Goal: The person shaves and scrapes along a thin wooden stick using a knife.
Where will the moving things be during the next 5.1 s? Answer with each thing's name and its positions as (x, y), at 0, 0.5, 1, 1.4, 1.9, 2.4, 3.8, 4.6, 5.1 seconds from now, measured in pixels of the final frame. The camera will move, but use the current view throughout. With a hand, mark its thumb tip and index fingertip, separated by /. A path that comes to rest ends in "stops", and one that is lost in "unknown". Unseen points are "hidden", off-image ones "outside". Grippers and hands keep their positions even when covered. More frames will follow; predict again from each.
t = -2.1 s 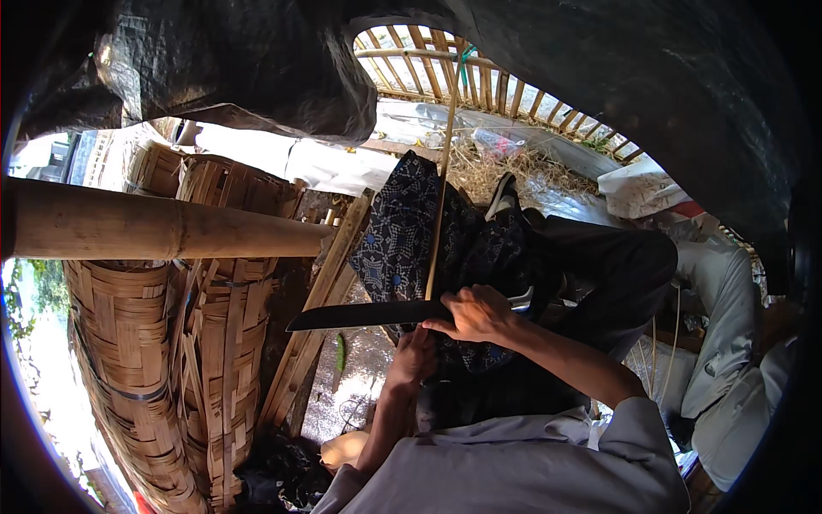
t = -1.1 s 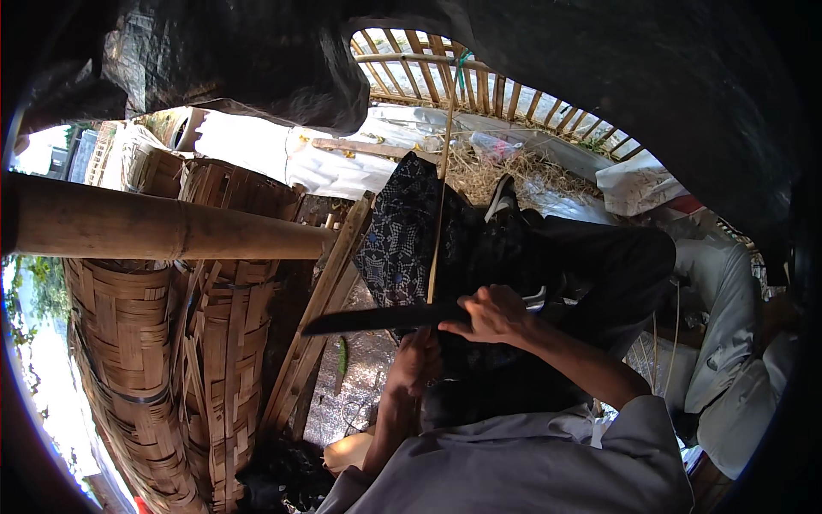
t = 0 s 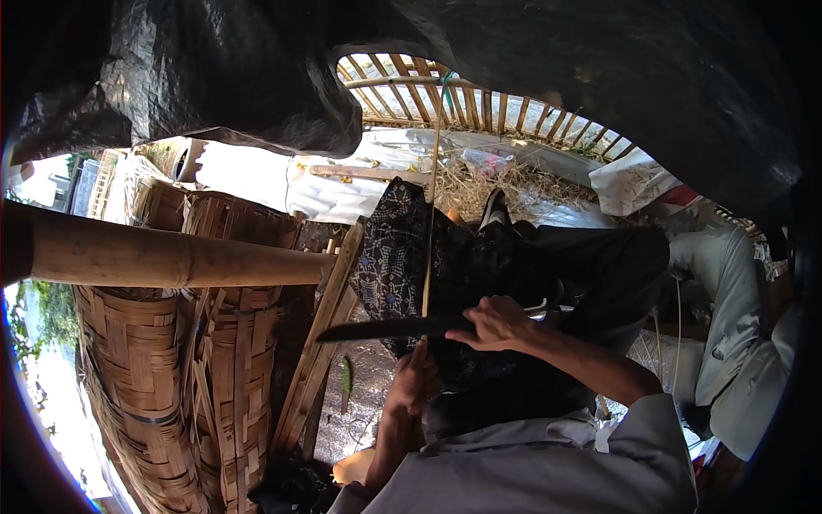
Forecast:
large black-bladed knife: (406, 328) (406, 329) (422, 272) (423, 267) (418, 324) (424, 249) (505, 224) (490, 216) (498, 215)
long thin bamboo stick: (430, 225) (431, 219) (434, 218) (442, 216) (440, 223) (439, 221) (400, 196) (409, 181) (426, 166)
left hand: (420, 339)/(421, 366) (416, 336)/(415, 365) (422, 333)/(421, 362) (429, 334)/(436, 354) (429, 336)/(433, 358) (430, 333)/(432, 358) (404, 344)/(408, 353) (406, 289)/(417, 301) (445, 274)/(459, 284)
right hand: (449, 335)/(483, 324) (450, 340)/(479, 328) (459, 305)/(483, 301) (460, 306)/(488, 300) (460, 328)/(490, 312) (461, 291)/(482, 268) (528, 250)/(540, 278) (519, 252)/(519, 272) (521, 250)/(525, 279)

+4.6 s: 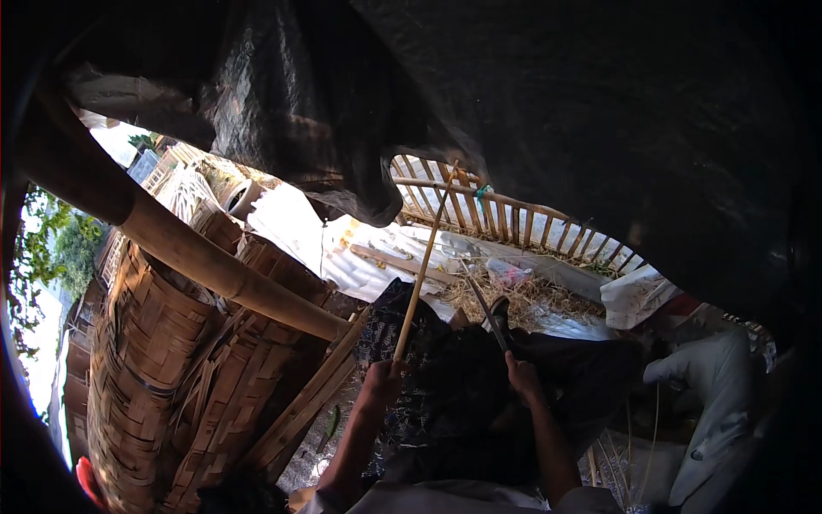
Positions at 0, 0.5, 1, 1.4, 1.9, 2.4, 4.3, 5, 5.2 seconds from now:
large black-bladed knife: (491, 319) (497, 318) (505, 323) (517, 322) (405, 359) (419, 348) (416, 376) (400, 398) (417, 360)
long thin bamboo stick: (421, 276) (437, 267) (444, 240) (445, 244) (420, 291) (440, 302) (441, 323) stops
left hand: (399, 359)/(407, 372) (434, 355)/(444, 365) (426, 358)/(430, 371) (415, 373)/(426, 387) (416, 391)/(428, 396) (427, 392)/(430, 397) (416, 404)/(414, 408) (408, 417)/(406, 421) (403, 428)/(401, 431)
right hand: (509, 352)/(509, 371) (511, 350)/(512, 377) (518, 356)/(520, 379) (521, 357)/(522, 377) (431, 391)/(449, 389) (447, 382)/(468, 373) (441, 396)/(464, 392) (435, 400)/(463, 389) (445, 382)/(471, 378)

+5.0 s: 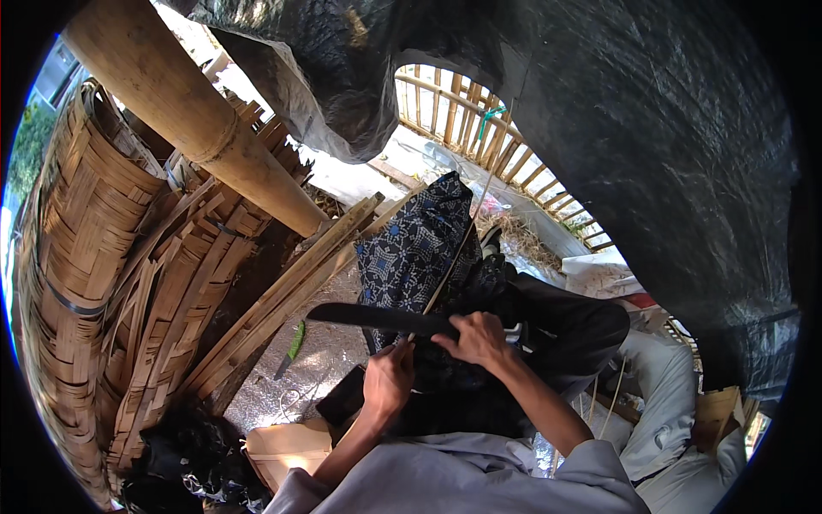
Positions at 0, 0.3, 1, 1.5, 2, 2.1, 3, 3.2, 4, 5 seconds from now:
large black-bladed knife: (392, 320) (420, 278) (444, 268) (406, 297) (404, 294) (389, 324) (389, 312) (385, 322) (431, 283) (416, 278)
long thin bamboo stick: (462, 242) (466, 235) (465, 232) (439, 207) (467, 218) (467, 221) (452, 201) (453, 200) (451, 212) (469, 163)
left hand: (412, 347)/(407, 352) (404, 361)/(401, 363) (398, 353)/(395, 350) (401, 324)/(397, 324) (402, 354)/(399, 352) (402, 353)/(399, 352) (395, 329)/(394, 333) (393, 330)/(393, 331) (411, 320)/(421, 330) (420, 341)/(421, 328)
right hand: (438, 328)/(462, 319) (452, 309)/(473, 308) (474, 303)/(484, 314) (443, 337)/(457, 329) (438, 332)/(456, 329) (433, 346)/(451, 338) (432, 331)/(453, 325) (425, 340)/(451, 326) (463, 323)/(480, 330) (468, 322)/(490, 294)

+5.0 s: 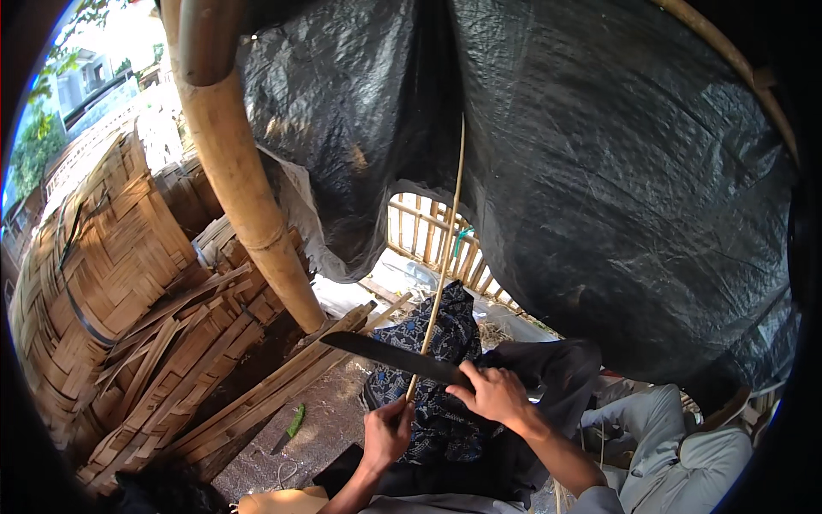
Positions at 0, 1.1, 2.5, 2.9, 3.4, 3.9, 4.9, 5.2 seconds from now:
large black-bladed knife: (406, 360) (441, 320) (390, 375) (411, 344) (410, 366) (394, 363) (425, 314) (388, 363)
long thin bamboo stick: (443, 272) (443, 301) (442, 299) (450, 298) (452, 296) (439, 285) (444, 293) (439, 298)
left hand: (411, 408)/(411, 399) (407, 420)/(406, 421) (419, 386)/(423, 381) (428, 390)/(428, 380) (426, 394)/(423, 383) (414, 385)/(411, 376) stops
right hand: (449, 389)/(465, 369) (465, 356)/(477, 358) (428, 394)/(453, 388) (443, 369)/(466, 371) (445, 387)/(462, 387) (433, 378)/(452, 373) (453, 335)/(471, 337) (429, 380)/(446, 379)

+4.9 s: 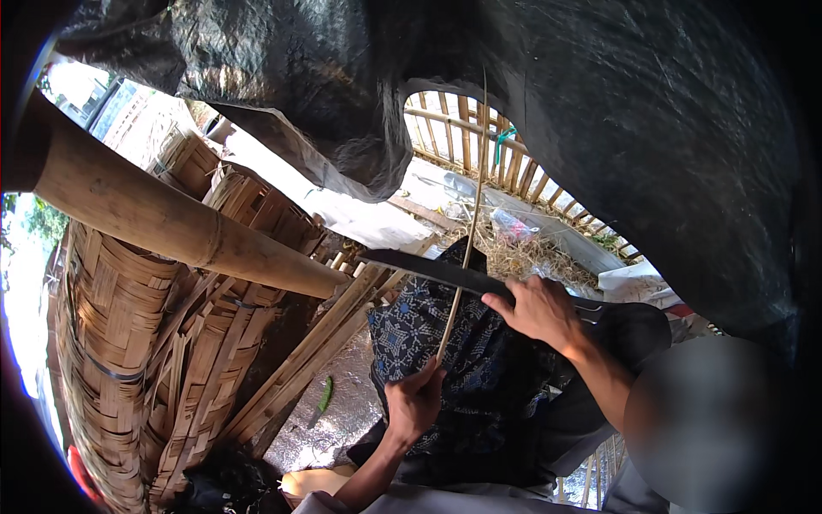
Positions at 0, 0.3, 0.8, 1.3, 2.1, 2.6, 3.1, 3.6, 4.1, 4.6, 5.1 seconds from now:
large black-bladed knife: (447, 272) (403, 342) (404, 328) (456, 247) (393, 346) (424, 270) (397, 339) (401, 335) (397, 318) (397, 314) (403, 318)
long thin bamboo stick: (470, 240) (466, 245) (459, 241) (469, 264) (450, 251) (458, 241) (454, 241) (470, 237) (470, 227) (471, 227) (462, 231)
left hand: (437, 372)/(433, 359) (434, 369)/(429, 356) (427, 362)/(424, 347) (432, 389)/(429, 375) (424, 354)/(428, 363) (425, 369)/(423, 373) (426, 363)/(423, 369) (429, 354)/(426, 359) (427, 345)/(425, 348) stops
right hand: (482, 304)/(511, 297) (452, 364)/(479, 351) (453, 349)/(481, 337) (476, 284)/(502, 298) (437, 371)/(459, 348) (451, 308)/(480, 307) (439, 357)/(473, 342) (441, 356)/(475, 345) (438, 342)/(474, 331) (437, 338)/(471, 327) (445, 333)/(480, 328)

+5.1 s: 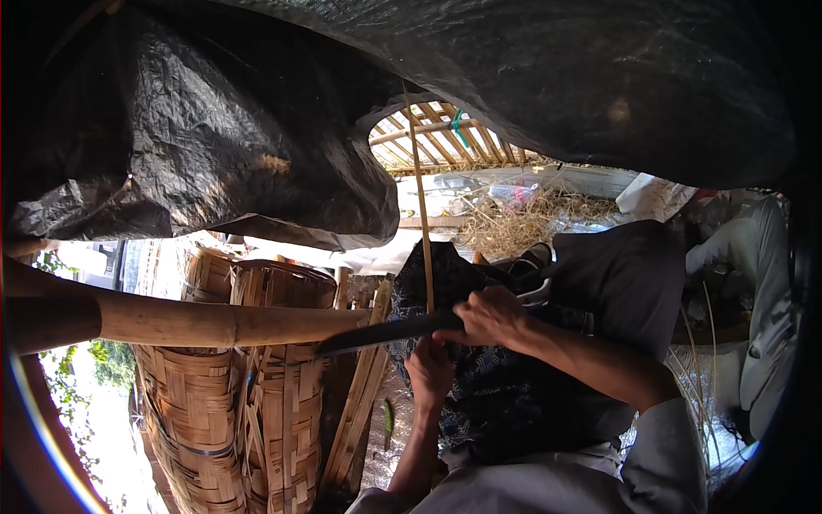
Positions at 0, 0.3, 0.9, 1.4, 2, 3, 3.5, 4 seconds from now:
large black-bladed knife: (401, 329) (401, 319) (418, 287) (417, 309) (413, 343) (411, 323) (406, 331) (409, 343)
long thin bamboo stick: (425, 234) (431, 232) (435, 233) (432, 233) (436, 255) (418, 231) (422, 229) (420, 236)
left hand: (440, 345)/(441, 349) (442, 342)/(446, 351) (443, 343)/(447, 350) (443, 344)/(450, 347) (436, 345)/(455, 356) (436, 358)/(448, 368) (435, 359)/(442, 370) (433, 361)/(436, 374)
right hand: (440, 328)/(480, 311) (447, 329)/(484, 314) (458, 313)/(499, 304) (460, 321)/(500, 309) (459, 350)/(492, 324) (459, 334)/(492, 314) (455, 348)/(486, 327) (457, 337)/(494, 322)

